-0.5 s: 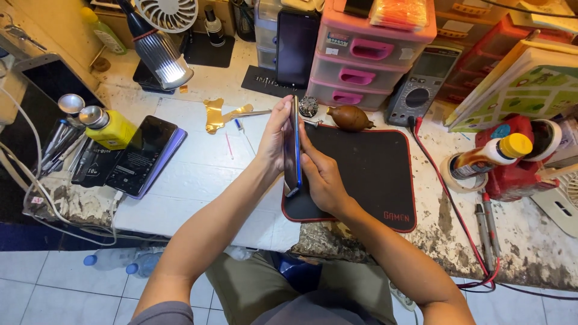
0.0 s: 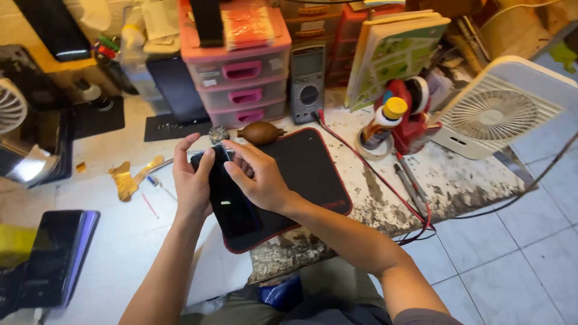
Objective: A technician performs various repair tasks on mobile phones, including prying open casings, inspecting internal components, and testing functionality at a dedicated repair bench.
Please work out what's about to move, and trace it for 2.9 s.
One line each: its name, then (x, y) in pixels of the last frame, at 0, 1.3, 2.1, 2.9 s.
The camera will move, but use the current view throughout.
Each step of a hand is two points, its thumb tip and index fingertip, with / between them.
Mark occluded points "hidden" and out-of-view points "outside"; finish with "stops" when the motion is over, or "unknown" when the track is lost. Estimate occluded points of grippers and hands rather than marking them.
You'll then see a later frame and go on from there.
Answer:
black smartphone with blue edge: (228, 192) (243, 189) (234, 190) (235, 190)
left hand: (209, 152)/(195, 136) (229, 164)/(198, 147) (240, 178)/(209, 158) (238, 174)/(237, 181)
right hand: (228, 163)/(225, 143) (235, 163)/(234, 157) (232, 177)/(249, 170) (220, 173)/(248, 164)

